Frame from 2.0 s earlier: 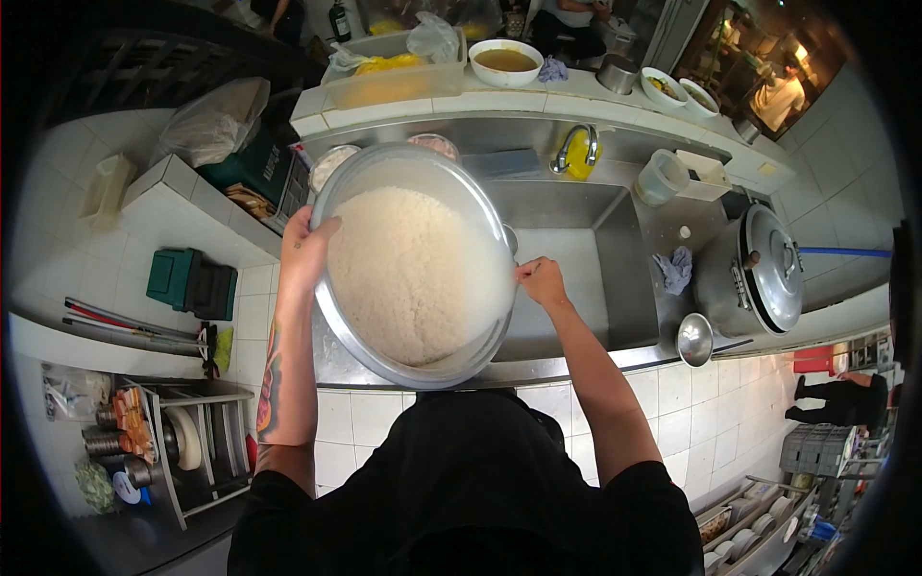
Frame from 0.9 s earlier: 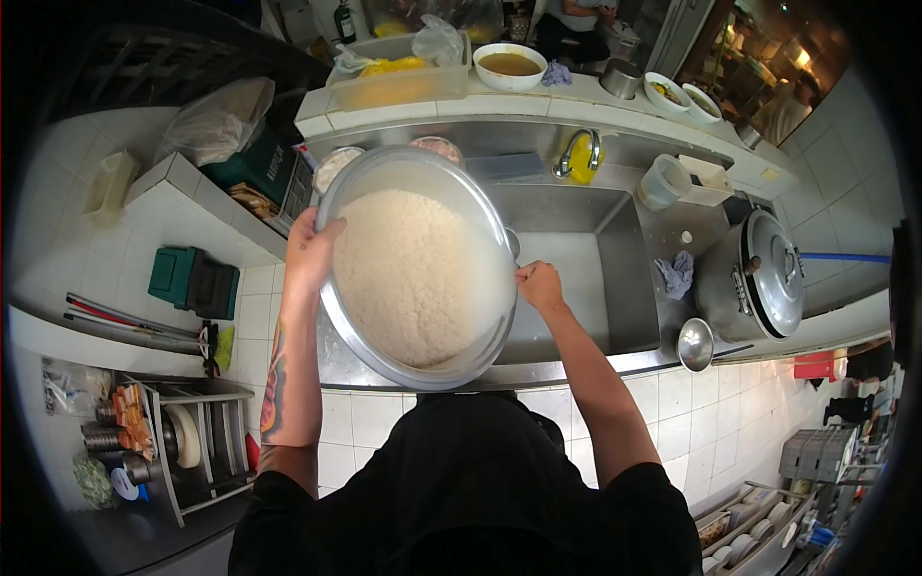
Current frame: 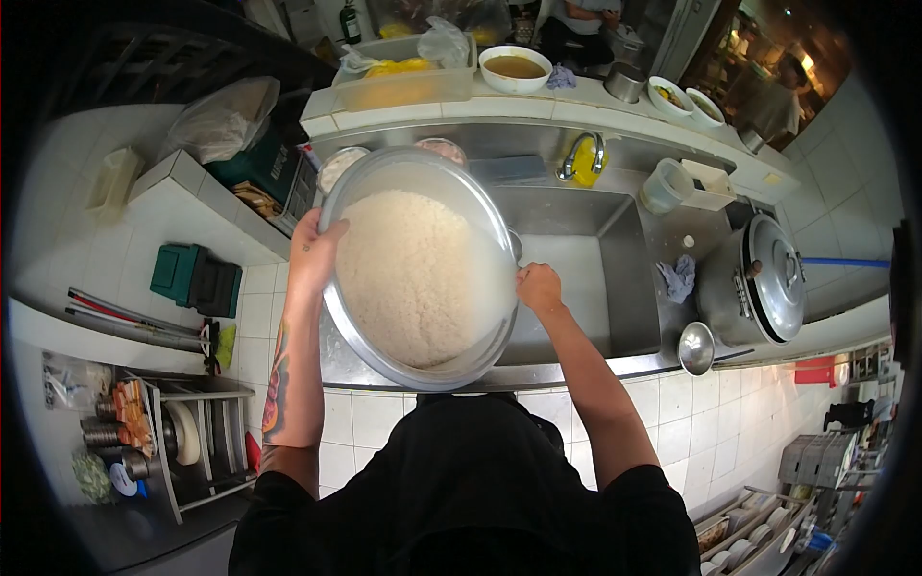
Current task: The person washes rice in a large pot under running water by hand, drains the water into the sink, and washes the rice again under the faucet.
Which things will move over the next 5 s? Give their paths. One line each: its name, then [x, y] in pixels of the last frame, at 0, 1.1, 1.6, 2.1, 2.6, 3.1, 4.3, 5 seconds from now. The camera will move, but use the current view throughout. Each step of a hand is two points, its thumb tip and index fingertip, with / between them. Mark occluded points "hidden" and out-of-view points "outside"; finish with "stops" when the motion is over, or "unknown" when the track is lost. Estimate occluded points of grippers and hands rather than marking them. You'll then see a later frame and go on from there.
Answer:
large metal pot of rice: [419, 269] [424, 265] [424, 266] [423, 265] [423, 267] [425, 266] [433, 265] [438, 265]
left hand: [346, 218]/[346, 212] [350, 218]/[347, 216] [348, 216]/[347, 215] [348, 211]/[348, 207] [352, 212]/[354, 204] [364, 209]/[363, 206] [373, 207]/[373, 202] [379, 203]/[377, 203]

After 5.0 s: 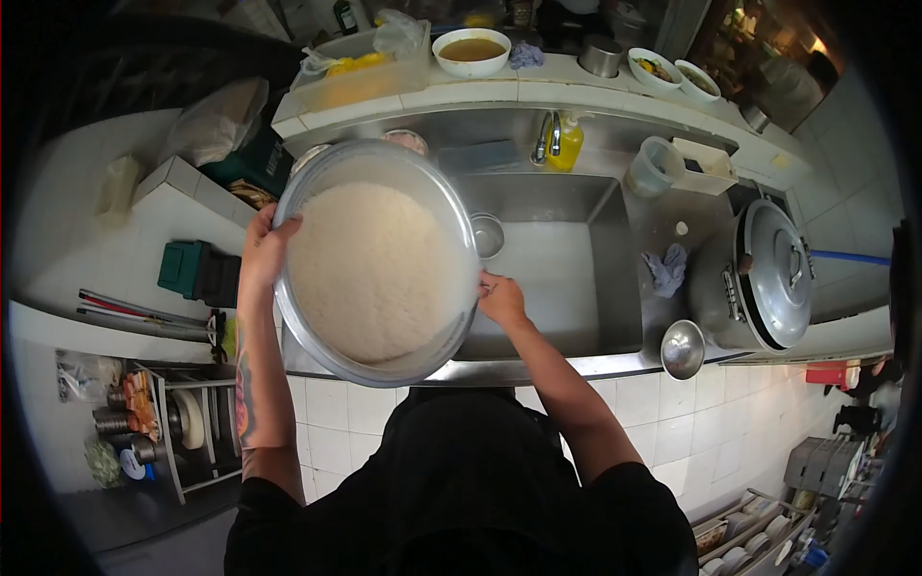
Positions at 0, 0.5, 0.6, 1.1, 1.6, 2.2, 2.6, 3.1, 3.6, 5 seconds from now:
large metal pot of rice: [376, 264] [381, 262] [380, 262] [387, 262] [383, 260] [384, 263] [386, 262] [380, 265] [524, 266] [534, 275]
left hand: [299, 211]/[300, 210] [305, 210]/[305, 209] [306, 210]/[304, 213] [310, 206]/[310, 214] [306, 207]/[307, 213] [314, 207]/[309, 220] [320, 204]/[315, 215] [278, 223]/[283, 229] [434, 269]/[436, 270] [500, 281]/[494, 266]
right hand: [482, 287]/[479, 270] [482, 291]/[481, 272] [482, 290]/[482, 271] [480, 292]/[482, 275] [480, 291]/[482, 275] [476, 294]/[473, 280] [476, 292]/[472, 280] [492, 268]/[486, 266] [605, 228]/[606, 232] [516, 200]/[519, 171]

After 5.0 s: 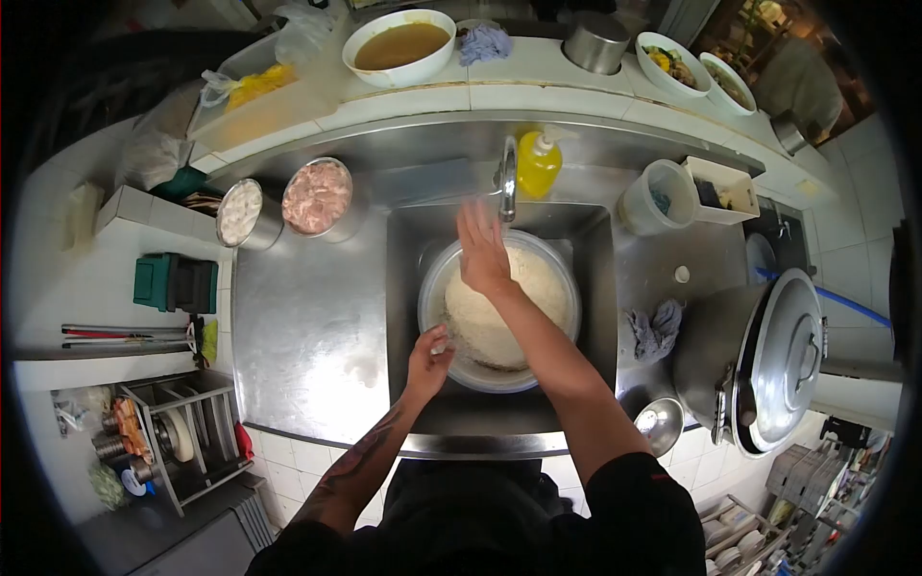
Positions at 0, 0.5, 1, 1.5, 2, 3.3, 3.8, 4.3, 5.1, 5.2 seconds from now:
left hand: [447, 346]/[440, 327] [462, 270]/[483, 274] [491, 227]/[515, 224] [506, 236]/[502, 240] [341, 297]/[332, 279] stops
right hand: [467, 248]/[471, 209] [515, 224]/[498, 228] [497, 212]/[481, 230] [508, 271]/[486, 260] [500, 363]/[504, 360] [483, 297]/[488, 290] [496, 284]/[492, 285] [501, 289]/[501, 282] [468, 316]/[480, 291] [473, 315]/[482, 296]

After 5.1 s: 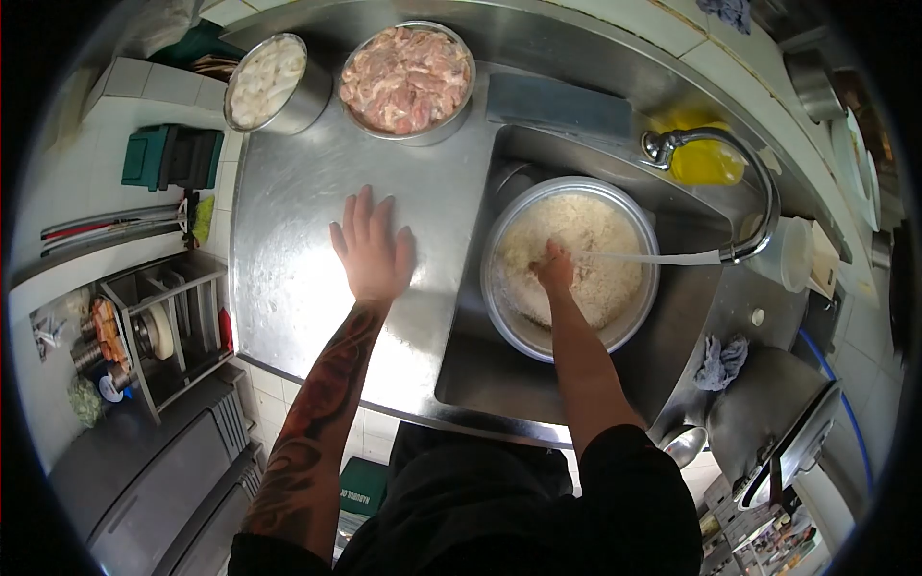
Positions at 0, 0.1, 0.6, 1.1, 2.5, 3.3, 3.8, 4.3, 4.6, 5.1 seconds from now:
right hand: [531, 262]/[551, 238] [533, 260]/[547, 241] [581, 225]/[576, 232] [595, 227]/[582, 235] [604, 240]/[624, 232] [616, 239]/[622, 245] [527, 231]/[537, 208] [561, 247]/[566, 246] [587, 213]/[575, 214] [603, 230]/[605, 212]

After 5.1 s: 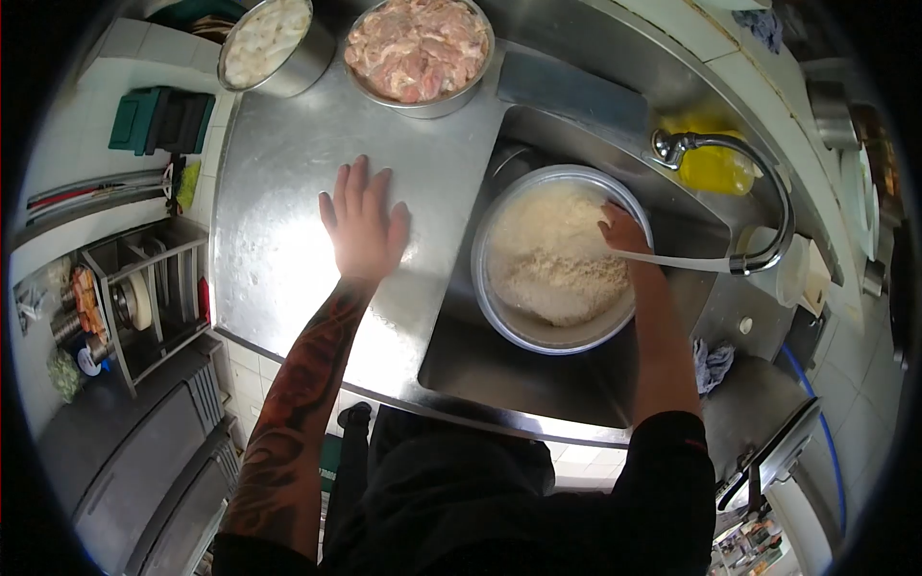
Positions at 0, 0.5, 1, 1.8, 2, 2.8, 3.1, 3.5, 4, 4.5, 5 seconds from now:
right hand: [600, 222]/[603, 204] [584, 289]/[596, 286] [561, 224]/[549, 237] [584, 216]/[575, 218] [573, 223]/[577, 222] [502, 212]/[514, 199] [520, 303]/[508, 278] [540, 245]/[550, 222] [560, 289]/[554, 272] [554, 253]/[581, 263] [558, 291]/[556, 262]

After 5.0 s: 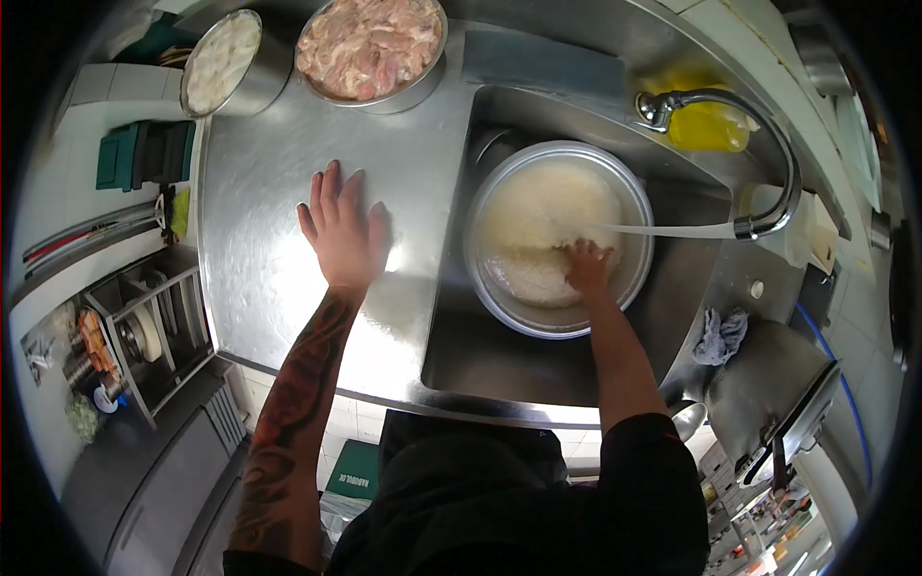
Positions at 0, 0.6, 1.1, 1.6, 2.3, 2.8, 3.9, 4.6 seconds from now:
right hand: [559, 272]/[554, 242] [545, 270]/[552, 243] [548, 272]/[550, 247] [535, 269]/[537, 248] [566, 239]/[566, 228] [558, 206]/[581, 190] [561, 200]/[572, 184] [546, 242]/[547, 241]

